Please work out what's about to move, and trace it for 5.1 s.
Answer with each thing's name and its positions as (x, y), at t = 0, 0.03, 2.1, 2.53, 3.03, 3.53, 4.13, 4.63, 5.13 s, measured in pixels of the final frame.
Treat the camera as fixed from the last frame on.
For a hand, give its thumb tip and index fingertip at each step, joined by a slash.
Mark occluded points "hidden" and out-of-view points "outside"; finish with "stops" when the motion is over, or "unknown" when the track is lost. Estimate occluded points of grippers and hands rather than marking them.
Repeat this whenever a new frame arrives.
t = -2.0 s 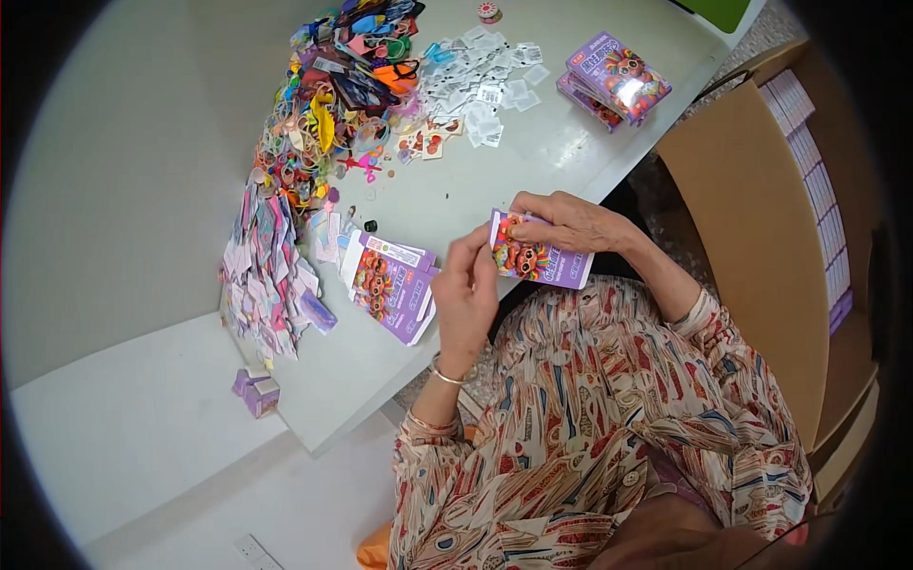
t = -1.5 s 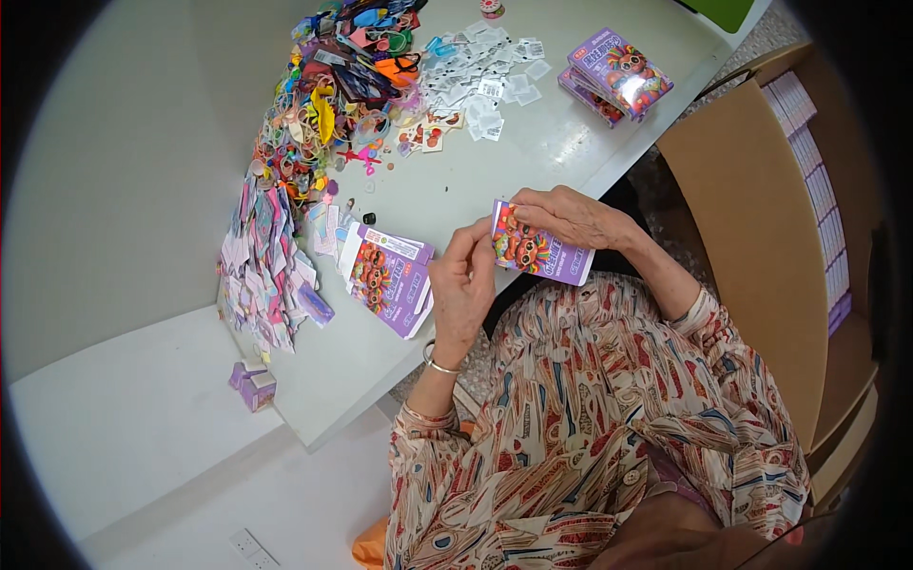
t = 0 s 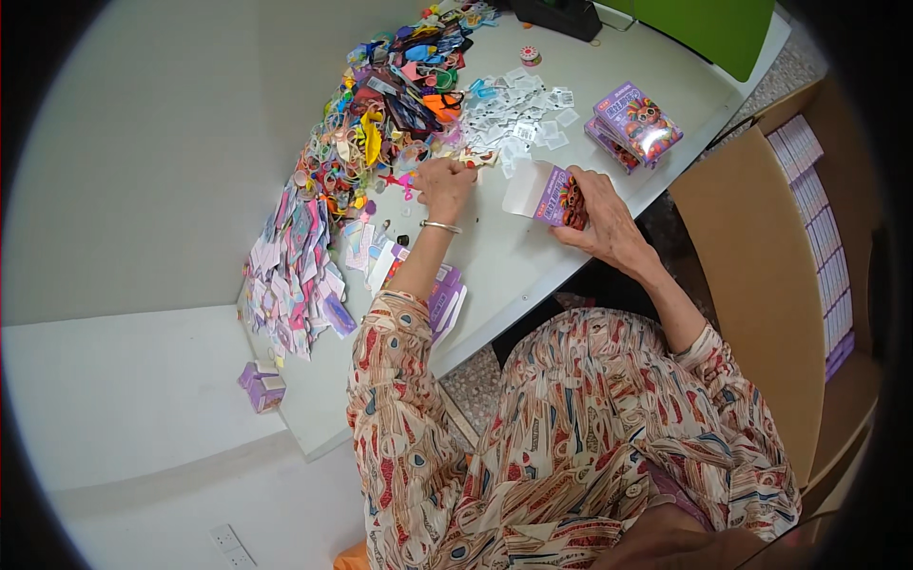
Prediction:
purple cartoon-printed box: (559, 198) (559, 198) (551, 201) (550, 206) (558, 209) (561, 223) (553, 203) (565, 211) (571, 194)
small white barcode label: hidden hidden (508, 180) hidden hidden hidden (528, 217) (517, 214) hidden
left hand: (472, 175)/(460, 176) (470, 176)/(458, 177) (492, 183)/(493, 181) (489, 182)/(493, 180) (520, 215)/(528, 184) (543, 227)/(547, 204) (492, 187)/(526, 201) (504, 204)/(511, 206) (463, 164)/(470, 160)
right hand: (562, 229)/(570, 171) (562, 230)/(570, 171) (559, 235)/(570, 175) (554, 240)/(567, 182) (573, 241)/(572, 177) (587, 253)/(574, 194) (588, 208)/(557, 168) (584, 240)/(572, 183) (571, 236)/(574, 171)

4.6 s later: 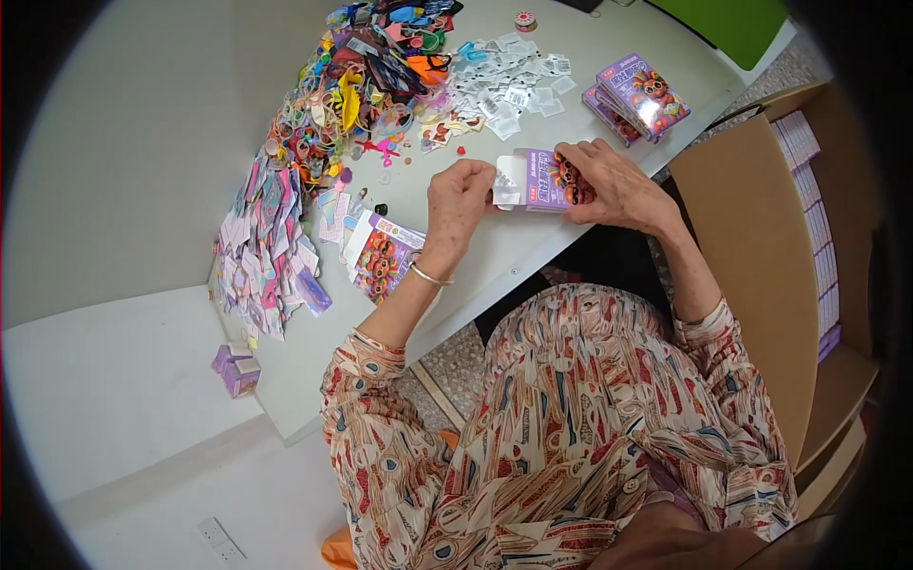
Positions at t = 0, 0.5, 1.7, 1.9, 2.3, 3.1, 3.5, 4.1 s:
purple cartoon-printed box: (558, 181) (566, 163) (544, 179) stops
small white barcode label: (505, 182) hidden (503, 162) stops
small pale blue card: hidden hidden hidden hidden (331, 199) (499, 155) (516, 157) (522, 170)
left hand: (492, 172)/(499, 175) (449, 128)/(457, 123) (338, 172)/(340, 175) (347, 212)/(332, 209) (342, 210)/(324, 218) (477, 180)/(487, 164) (491, 176)/(510, 156) (427, 144)/(430, 129)
right hand: (577, 212)/(566, 153) (565, 207)/(569, 140) (536, 212)/(556, 146) stops

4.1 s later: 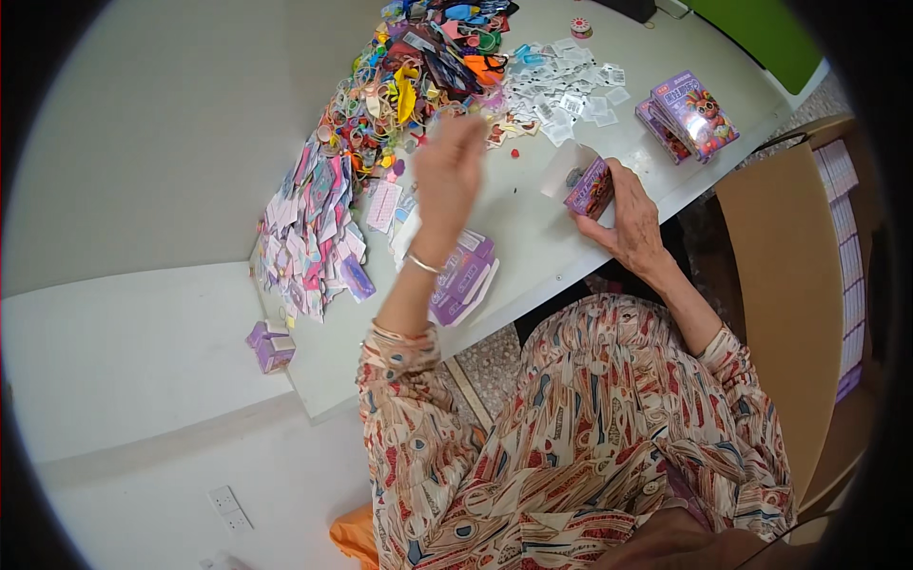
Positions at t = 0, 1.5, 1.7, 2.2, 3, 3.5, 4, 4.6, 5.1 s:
purple cartoon-printed box: (589, 188) (602, 207) (589, 193) (590, 192) (595, 191) (599, 207) (605, 205) (598, 215) (600, 220)
small pink plastic toy: hidden (448, 156) (456, 140) (550, 173) hidden hidden hidden hidden hidden
left hand: (482, 145)/(486, 131) (445, 166)/(443, 158) (458, 158)/(455, 146) (536, 184)/(536, 169) (580, 206)/(553, 168) (585, 223)/(580, 191) (597, 212)/(594, 187) (576, 207)/(574, 186) (577, 224)/(577, 193)
right hand: (583, 214)/(608, 159) (585, 227)/(623, 163) (583, 225)/(612, 162) (605, 227)/(610, 165) (587, 223)/(621, 145) (599, 234)/(610, 171) (598, 233)/(617, 162) (603, 244)/(610, 174) (604, 248)/(611, 178)

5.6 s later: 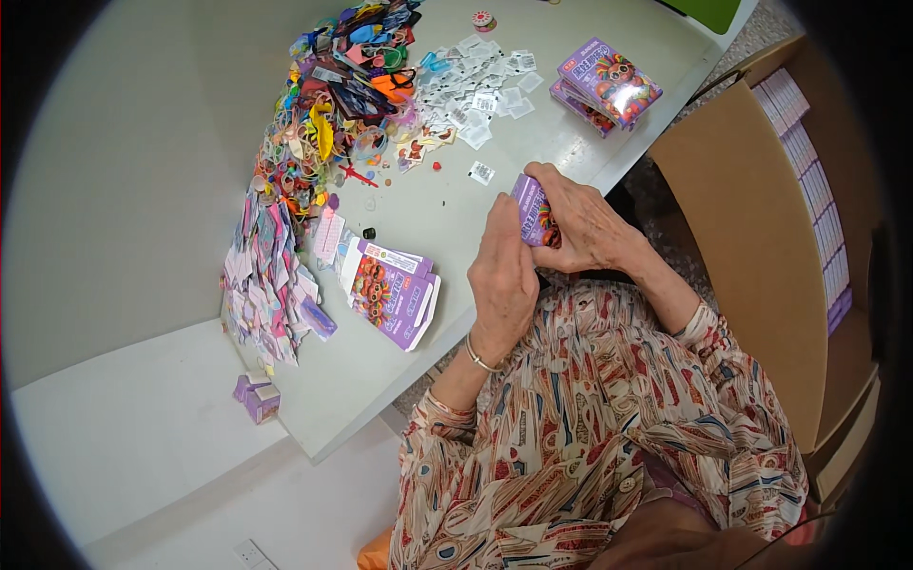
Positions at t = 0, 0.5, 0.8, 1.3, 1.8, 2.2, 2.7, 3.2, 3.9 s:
purple cartoon-printed box: (536, 212) (543, 154) (543, 141) stops
purple cartoon-printed box: (389, 291) (389, 291) (389, 291) (390, 286) (411, 261) (452, 215) (453, 212) (442, 212) (469, 204)
left hand: (516, 236)/(510, 199) (444, 222)/(422, 195) (318, 254)/(314, 251) (425, 322)/(369, 262) (451, 308)/(399, 224) (415, 237)/(400, 217) (437, 247)/(416, 224) (445, 236)/(383, 202) (446, 220)/(386, 179)
right hand: (538, 243)/(530, 168) (549, 187)/(546, 112) (518, 220)/(506, 162) (494, 269)/(490, 219) (434, 266)/(443, 218) (471, 205)/(466, 187) (450, 274)/(475, 191) (462, 276)/(475, 172) (774, 159)/(780, 175)

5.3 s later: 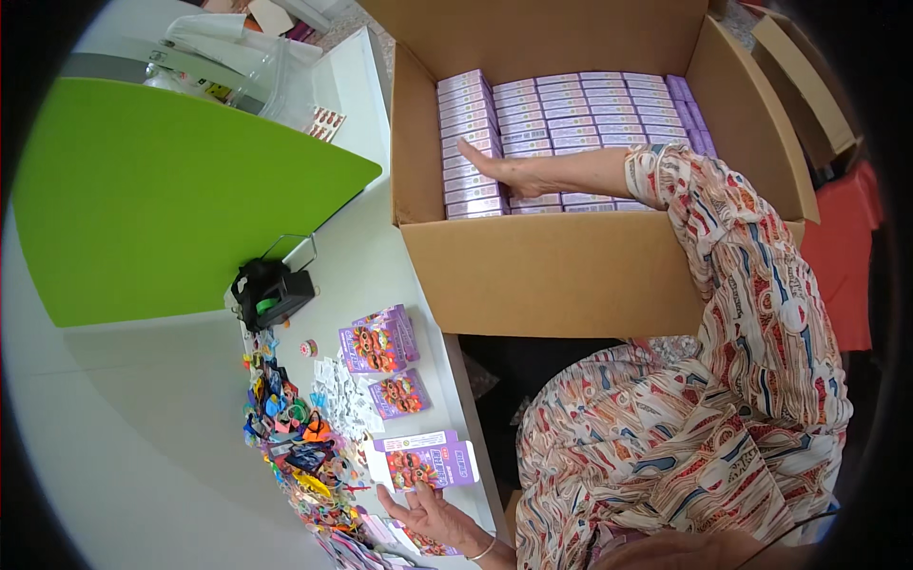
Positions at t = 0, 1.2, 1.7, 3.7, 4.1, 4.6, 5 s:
purple cartoon-printed box: (424, 463) (401, 457) (427, 447) (472, 440) (477, 438) (452, 453) (448, 430)
left hand: (418, 484)/(376, 486) (411, 474)/(370, 484) (435, 465)/(390, 467) (441, 462)/(436, 449) (461, 464)/(441, 450) (430, 475)/(419, 463) (435, 441)/(428, 429)
right hand: (458, 140)/(476, 158) (438, 474)/(386, 422) (455, 462)/(431, 429) (494, 458)/(464, 436) (493, 458)/(466, 436) (463, 447)/(437, 406) (473, 446)/(418, 413)

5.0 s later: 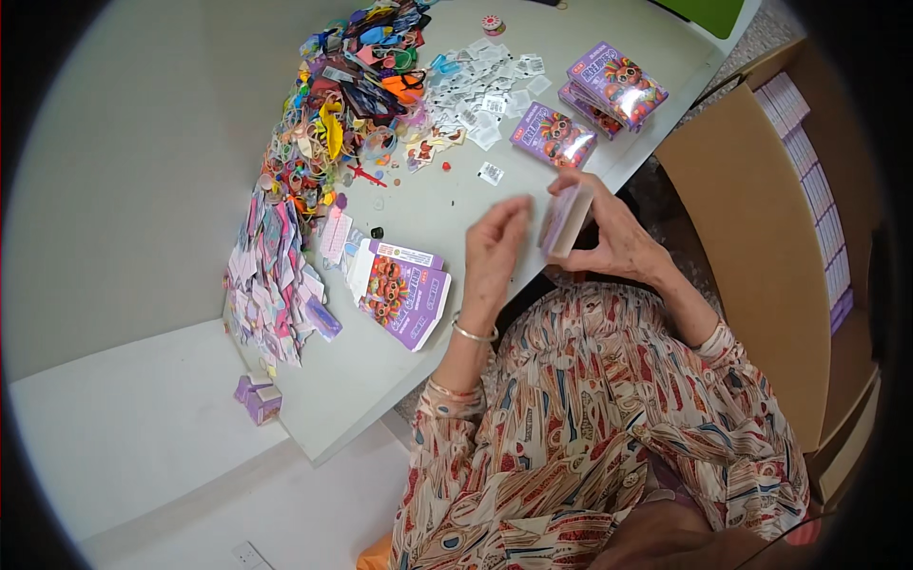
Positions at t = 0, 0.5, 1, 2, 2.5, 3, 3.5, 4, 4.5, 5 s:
purple cartoon-printed box: (565, 219) (579, 208) (578, 208) (540, 210) (541, 214) (549, 226) (541, 215) (528, 211) stops
small red picture sticker: hidden hidden hidden hidden (403, 147) (399, 151) (504, 211) (481, 196) (444, 156) (425, 163)
left hand: (520, 213)/(520, 198) (493, 167)/(481, 165) (462, 147)/(455, 142) (436, 165)/(441, 157) (425, 152)/(404, 152) (395, 158)/(389, 166) (480, 232)/(484, 216) (460, 211)/(458, 202) (425, 175)/(424, 164) (386, 226)/(376, 221)
right hand: (562, 258)/(562, 175) (581, 240)/(596, 175) (581, 241)/(595, 179) (548, 242)/(558, 181) (542, 241)/(553, 167) (543, 257)/(551, 180) (538, 238)/(548, 172) (527, 237)/(539, 174) stops

